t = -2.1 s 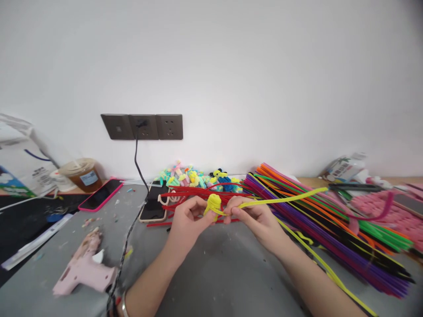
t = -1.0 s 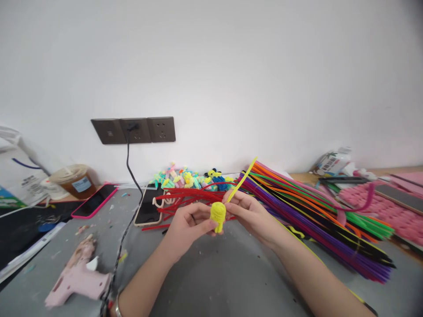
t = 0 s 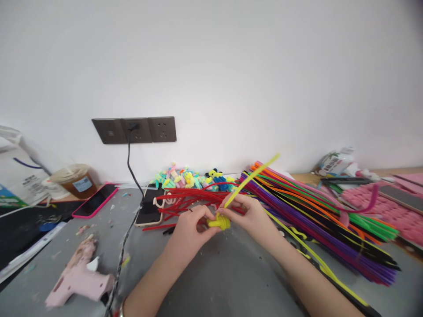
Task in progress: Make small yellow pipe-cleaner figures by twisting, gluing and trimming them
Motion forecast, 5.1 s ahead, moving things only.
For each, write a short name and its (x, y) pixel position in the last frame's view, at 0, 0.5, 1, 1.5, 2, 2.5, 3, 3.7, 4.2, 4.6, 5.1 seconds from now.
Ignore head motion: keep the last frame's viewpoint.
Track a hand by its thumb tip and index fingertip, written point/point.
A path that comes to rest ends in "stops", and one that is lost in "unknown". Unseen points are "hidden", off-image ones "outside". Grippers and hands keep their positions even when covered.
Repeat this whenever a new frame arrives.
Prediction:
yellow pipe-cleaner figure: (222, 223) (211, 208) (212, 209) (208, 203) (210, 202) (218, 213) (220, 221) (209, 202) (211, 201) (217, 206) (226, 227)
left hand: (218, 228)/(215, 224) (210, 214)/(202, 216) (208, 214)/(205, 219) (210, 208)/(196, 211) (207, 203)/(197, 210) (213, 211)/(205, 215) (219, 223)/(207, 223) (207, 205)/(197, 211) (205, 203)/(193, 209) (212, 214)/(201, 213) (222, 233)/(215, 225)
right hand: (218, 209)/(220, 211) (220, 209)/(225, 215) (224, 208)/(230, 216) (219, 218)/(217, 225) (219, 216)/(214, 220) (224, 205)/(224, 209) (221, 206)/(222, 210) (218, 216)/(213, 217) (218, 209)/(224, 218) (221, 208)/(224, 210) (219, 209)/(220, 210)

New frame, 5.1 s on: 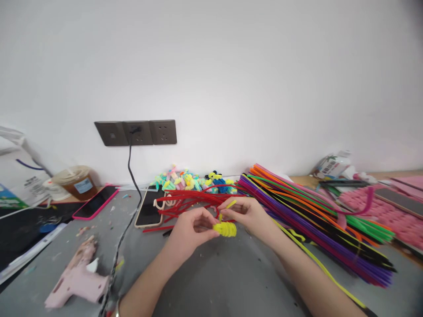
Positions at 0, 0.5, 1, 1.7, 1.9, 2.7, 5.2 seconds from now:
yellow pipe-cleaner figure: (226, 229) (212, 209) (209, 201) (218, 208) (219, 210) (220, 210) (199, 199)
pink hot glue gun: (75, 279) (75, 279) (75, 279) (75, 279) (75, 279) (75, 279) (254, 215)
left hand: (222, 235)/(215, 227) (211, 217)/(205, 215) (206, 207)/(199, 208) (213, 209)/(205, 216) (214, 211)/(207, 219) (216, 210)/(212, 216) (199, 207)/(195, 201)
right hand: (219, 211)/(220, 212) (218, 215)/(218, 219) (217, 211)/(218, 216) (216, 218)/(227, 218) (216, 220)/(221, 216) (216, 220)/(217, 216) (262, 228)/(227, 236)

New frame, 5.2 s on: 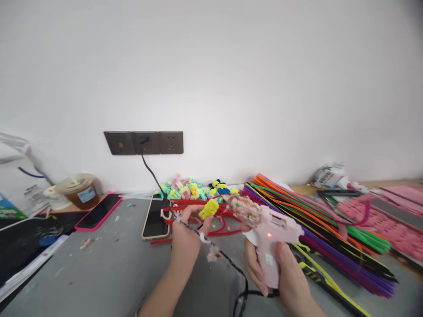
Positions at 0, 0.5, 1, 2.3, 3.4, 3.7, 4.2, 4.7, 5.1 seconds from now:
yellow pipe-cleaner figure: (209, 210) (208, 209) (211, 210) (212, 210) (208, 209) (212, 211) (218, 221) (234, 239) (243, 250)
pink hot glue gun: (270, 229) (267, 233) (264, 237) (263, 242) (262, 241) (269, 241) (275, 239) (109, 209) (92, 248)
left hand: (209, 218)/(205, 211) (206, 218)/(203, 211) (207, 219)/(205, 211) (208, 220)/(204, 214) (208, 217)/(204, 215) (210, 219)/(208, 214) (217, 228)/(215, 227) (236, 249)/(232, 244) (242, 258)/(240, 253)

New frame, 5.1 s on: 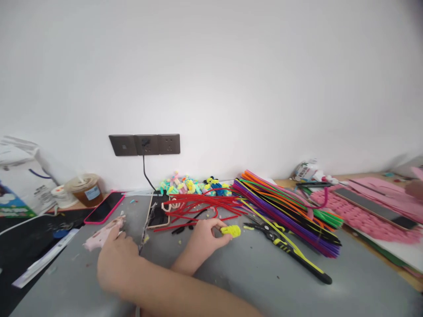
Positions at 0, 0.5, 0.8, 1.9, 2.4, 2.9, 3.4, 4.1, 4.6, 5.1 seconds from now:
pink hot glue gun: (106, 235) (111, 244) stops
black and yellow wire cutters: (282, 243) (282, 243) (282, 242) (277, 251) (274, 256) (269, 253) stops
left hand: (230, 236)/(229, 233) (227, 233)/(228, 234) (227, 235)/(227, 234) (226, 231)/(223, 230) (226, 231)/(223, 231) (227, 232)/(224, 236) (228, 232)/(225, 234) (227, 233)/(223, 230) stops
right hand: (108, 263)/(121, 223) (208, 255)/(201, 250) (303, 266)/(304, 258) unknown

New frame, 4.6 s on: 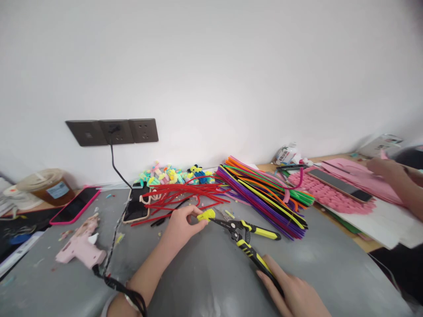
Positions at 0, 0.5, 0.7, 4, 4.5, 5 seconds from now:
black and yellow wire cutters: (245, 235) (246, 235) (246, 235) (253, 239) (248, 238) (244, 237)
left hand: (205, 221)/(202, 220) (204, 219)/(200, 219) (205, 220)/(201, 221) (200, 214)/(198, 214) (200, 214)/(198, 215) (202, 216)/(200, 218)
right hand: (262, 272)/(258, 261) (262, 272)/(258, 263) (262, 274)/(258, 263) (278, 283)/(261, 255) unknown

